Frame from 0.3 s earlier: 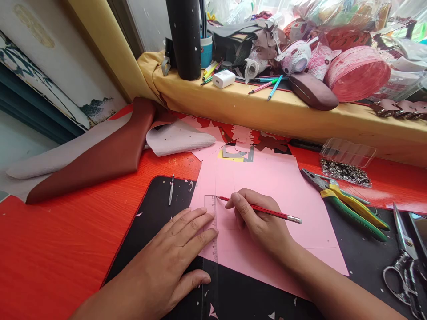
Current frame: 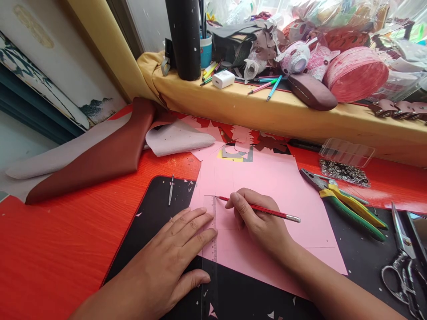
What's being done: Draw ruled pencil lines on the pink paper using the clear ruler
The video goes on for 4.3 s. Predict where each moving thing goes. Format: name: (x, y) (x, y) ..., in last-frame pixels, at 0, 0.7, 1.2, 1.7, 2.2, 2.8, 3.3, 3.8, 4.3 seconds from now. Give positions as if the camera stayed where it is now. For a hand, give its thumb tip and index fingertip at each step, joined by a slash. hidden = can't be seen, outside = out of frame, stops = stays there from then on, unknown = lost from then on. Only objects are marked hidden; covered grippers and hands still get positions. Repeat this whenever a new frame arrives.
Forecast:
clear plastic ruler: (209, 252) (209, 252) (209, 253) (209, 253) (210, 255) (237, 258) (245, 218) (241, 209) (244, 206)
red pencil: (258, 208) (258, 208) (257, 208) (257, 208) (261, 208) (284, 201) (291, 198) (283, 199) (277, 199)
left hand: (203, 265)/(218, 233) (202, 264)/(219, 233) (202, 264)/(218, 232) (203, 264)/(219, 233) (209, 268)/(217, 235) (216, 244)/(220, 225) (224, 252)/(226, 217) (220, 241)/(221, 212) (222, 245)/(223, 210)
right hand: (230, 192)/(228, 212) (231, 192)/(229, 212) (230, 193)/(228, 213) (230, 192)/(229, 212) (235, 190)/(232, 211) (261, 181)/(249, 199) (270, 178)/(257, 196) (262, 182)/(251, 198) (256, 185)/(248, 200)

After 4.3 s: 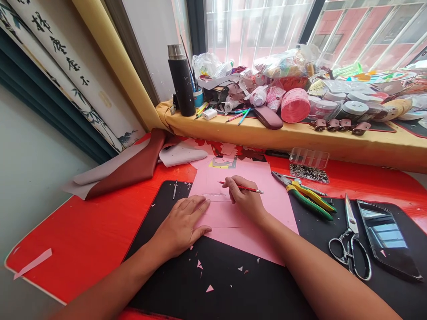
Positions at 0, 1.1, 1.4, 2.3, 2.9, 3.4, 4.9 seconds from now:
red pencil: (241, 187) (239, 185) (239, 184) (238, 186) (238, 186) (233, 190) (227, 189)
right hand: (225, 177)/(224, 190) (223, 175)/(223, 189) (223, 174)/(222, 188) (222, 176)/(222, 189) (221, 177)/(221, 191) (215, 180)/(216, 195) (209, 181)/(214, 197)

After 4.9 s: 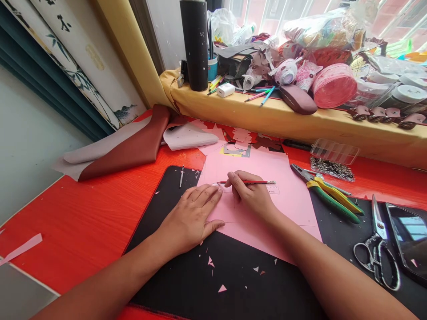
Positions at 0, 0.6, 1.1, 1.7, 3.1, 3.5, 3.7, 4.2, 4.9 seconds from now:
clear plastic ruler: (243, 188) (244, 188) (244, 189) (245, 189) (240, 192) (237, 194) (237, 200) (242, 211) (233, 218)
red pencil: (246, 182) (261, 178) (263, 176) (265, 177) (263, 179) (269, 174) (275, 173) (269, 175) (266, 174)
left hand: (223, 220)/(223, 191) (223, 218)/(222, 192) (222, 218)/(221, 192) (222, 217)/(222, 192) (219, 215)/(221, 195) (216, 211)/(221, 199) (215, 211)/(220, 200) (227, 218)/(234, 200) (227, 218)/(233, 201)
right hand: (226, 171)/(228, 189) (240, 165)/(240, 185) (242, 164)/(243, 185) (246, 163)/(244, 184) (245, 165)/(241, 184) (254, 158)/(247, 177) (259, 155)/(251, 175) (253, 159)/(246, 178) (252, 158)/(244, 178)

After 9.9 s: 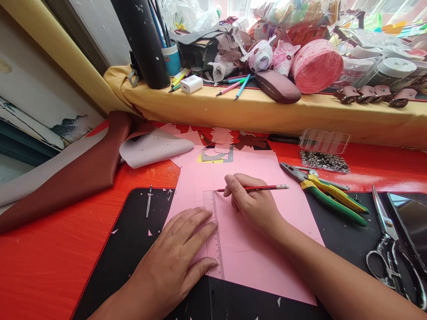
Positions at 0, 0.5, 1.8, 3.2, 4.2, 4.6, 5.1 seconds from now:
clear plastic ruler: (213, 249) (212, 250) (188, 253) stops
red pencil: (252, 188) (251, 189) (246, 196) (237, 202) (237, 201) (237, 201) (233, 202)
left hand: (211, 253)/(217, 224) (210, 253)/(217, 224) (186, 259)/(194, 227) (186, 264)/(194, 229) stops
right hand: (225, 174)/(226, 198) (224, 175)/(226, 198) (217, 182)/(221, 205) (207, 190)/(210, 211) (208, 190)/(211, 211) (208, 190)/(211, 211) (205, 192)/(208, 211)

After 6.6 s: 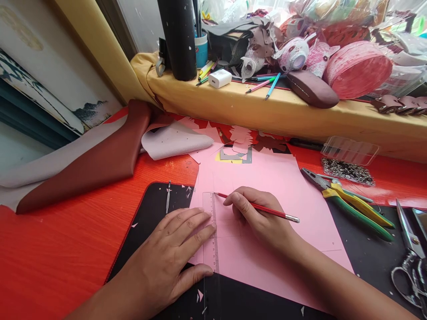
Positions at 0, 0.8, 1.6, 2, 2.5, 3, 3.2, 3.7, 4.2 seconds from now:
clear plastic ruler: (211, 252) (211, 252) (210, 255) (211, 254) (234, 238) (246, 221) (241, 217) (242, 207) (243, 202)
red pencil: (256, 206) (256, 207) (255, 206) (265, 205) (291, 198) (289, 197) (287, 196) (284, 198) (279, 200)
left hand: (207, 261)/(216, 227) (209, 263)/(215, 227) (209, 262)/(214, 228) (210, 263)/(214, 227) (228, 261)/(224, 223) (229, 245)/(223, 214) (226, 242)/(220, 213) (228, 239)/(222, 207) (227, 237)/(222, 205)
right hand: (231, 192)/(226, 210) (231, 193)/(227, 211) (230, 193)/(227, 210) (239, 188)/(234, 207) (273, 177)/(258, 195) (271, 178)/(257, 194) (270, 177)/(256, 193) (262, 179)/(252, 196) (256, 182)/(248, 199)

